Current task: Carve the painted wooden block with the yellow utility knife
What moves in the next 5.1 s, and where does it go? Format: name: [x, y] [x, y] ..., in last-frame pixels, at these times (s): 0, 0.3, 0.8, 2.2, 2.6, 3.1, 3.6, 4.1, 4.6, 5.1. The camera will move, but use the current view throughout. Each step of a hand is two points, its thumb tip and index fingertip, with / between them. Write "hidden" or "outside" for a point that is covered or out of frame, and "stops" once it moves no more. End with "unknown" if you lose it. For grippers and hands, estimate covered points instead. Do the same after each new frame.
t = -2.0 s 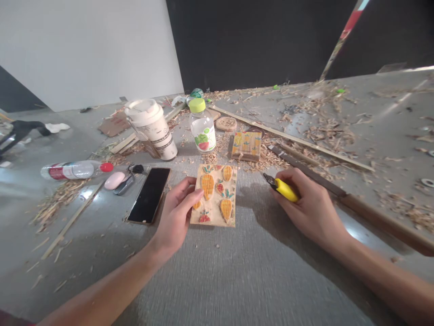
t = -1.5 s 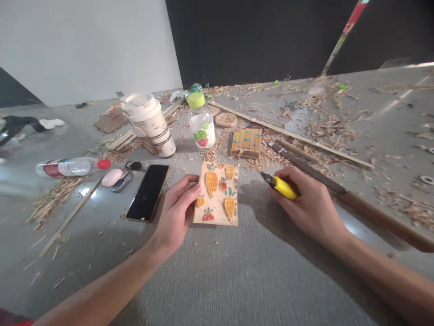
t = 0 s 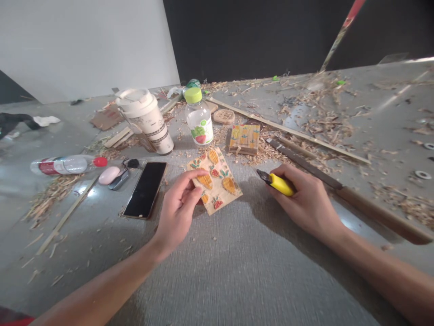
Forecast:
wooden block painted with carrots and strawberries: [214, 179] [214, 180] [216, 188] [229, 198] [221, 187] [214, 182] [218, 184] [221, 185] [220, 186] [212, 181]
yellow utility knife: [277, 183] [277, 184] [260, 200] [240, 214] [240, 204] [240, 206] [240, 209] [238, 206] [239, 204] [253, 206]
left hand: [202, 186]/[207, 176] [202, 188]/[210, 190] [231, 217]/[217, 192] [238, 220]/[234, 201] [228, 208]/[226, 190] [225, 207]/[217, 185] [230, 212]/[222, 189] [233, 210]/[221, 192] [230, 206]/[218, 192] [220, 200]/[209, 185]
right hand: [271, 185]/[272, 185] [269, 185]/[271, 187] [256, 206]/[264, 207] [242, 211]/[253, 218] [242, 212]/[248, 210] [244, 214]/[246, 212] [247, 217]/[245, 214] [245, 213]/[249, 216] [247, 212]/[249, 210] [252, 211]/[260, 212]

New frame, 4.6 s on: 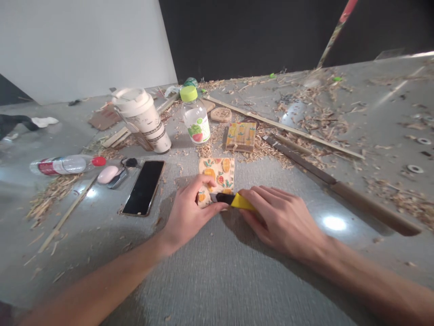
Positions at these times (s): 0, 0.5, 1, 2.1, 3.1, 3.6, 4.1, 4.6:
wooden block painted with carrots and strawberries: [216, 183] [208, 178] [211, 183] [224, 196] stops
yellow utility knife: [235, 200] [248, 202] [248, 206] [241, 206] [241, 207] [240, 209] [241, 211] [245, 213]
clear bottle with lime green cap: [195, 117] [195, 117] [195, 117] [186, 104] [178, 94] stops
unpainted wooden block with carved grooves: [207, 105] [207, 105] [207, 105] [207, 105] [207, 105] [207, 102] [222, 78] [219, 189]
left hand: [226, 202]/[214, 189] [216, 197]/[205, 182] [213, 193]/[212, 171] [199, 106]/[190, 102] [197, 103]/[187, 98] [226, 100]/[220, 95] [222, 86]/[221, 66] [203, 189]/[194, 172]
right hand: [242, 207]/[245, 206] [247, 207]/[255, 208] [259, 207]/[253, 208] [256, 212]/[251, 210] [254, 212]/[251, 209] [256, 213]/[252, 212] [253, 213]/[251, 212] [255, 216]/[251, 217]

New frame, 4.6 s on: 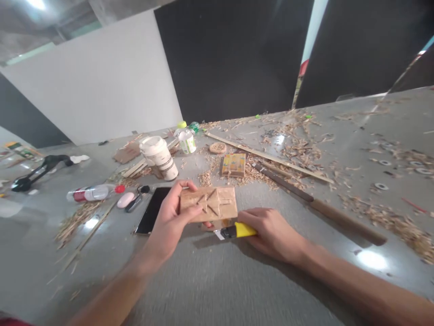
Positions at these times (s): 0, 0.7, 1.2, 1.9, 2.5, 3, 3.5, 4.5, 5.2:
yellow utility knife: [238, 230] [243, 243] stops
unpainted wooden block with carved grooves: [209, 204] [203, 210] [207, 215] [202, 208] [203, 216] [204, 213] [189, 221] [183, 217] [183, 217]
left hand: [199, 205]/[193, 193] [196, 211]/[192, 203] [202, 218]/[198, 207] [201, 210]/[195, 192] [198, 206]/[197, 201] [195, 205]/[194, 199] [190, 202]/[186, 209] [173, 195]/[188, 198] [173, 195]/[188, 198]
right hand: [247, 232]/[243, 234] [240, 238]/[229, 221] [238, 243]/[224, 221] [241, 241]/[224, 227] [239, 241]/[228, 233] [239, 241]/[228, 234] [241, 237]/[229, 233] [242, 237]/[231, 236] [242, 238]/[231, 237]

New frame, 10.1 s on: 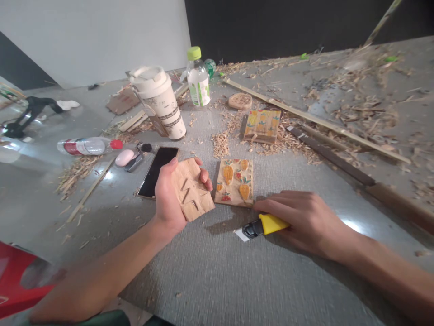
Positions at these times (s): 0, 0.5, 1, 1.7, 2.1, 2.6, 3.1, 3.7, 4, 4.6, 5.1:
unpainted wooden block with carved grooves: [192, 190] [192, 190] [192, 190] [192, 190] [192, 190] [192, 190] [192, 190] [192, 183] [189, 177] [193, 163] [209, 158]
left hand: [178, 157]/[198, 167] [178, 156]/[198, 166] [179, 157]/[198, 166] [178, 157]/[198, 167] [177, 157]/[198, 166] [178, 158]/[198, 167] [179, 158]/[198, 167] [175, 152]/[201, 154] [184, 154]/[194, 147] [208, 173]/[196, 146] [208, 169]/[201, 139]

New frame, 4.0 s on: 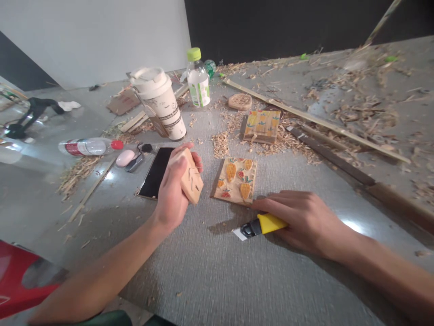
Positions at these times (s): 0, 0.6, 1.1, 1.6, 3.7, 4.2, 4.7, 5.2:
yellow utility knife: [264, 224] [264, 223] [261, 222] [256, 218] stops
unpainted wooden block with carved grooves: [189, 177] [193, 164] [210, 159] [220, 120] [216, 111] [215, 111] stops
left hand: [184, 154]/[193, 147] [208, 173]/[196, 146] [208, 170]/[201, 139] [216, 130]/[215, 112] [216, 128]/[214, 118] [216, 128]/[214, 118] [217, 128]/[215, 117] [233, 175]/[239, 151]

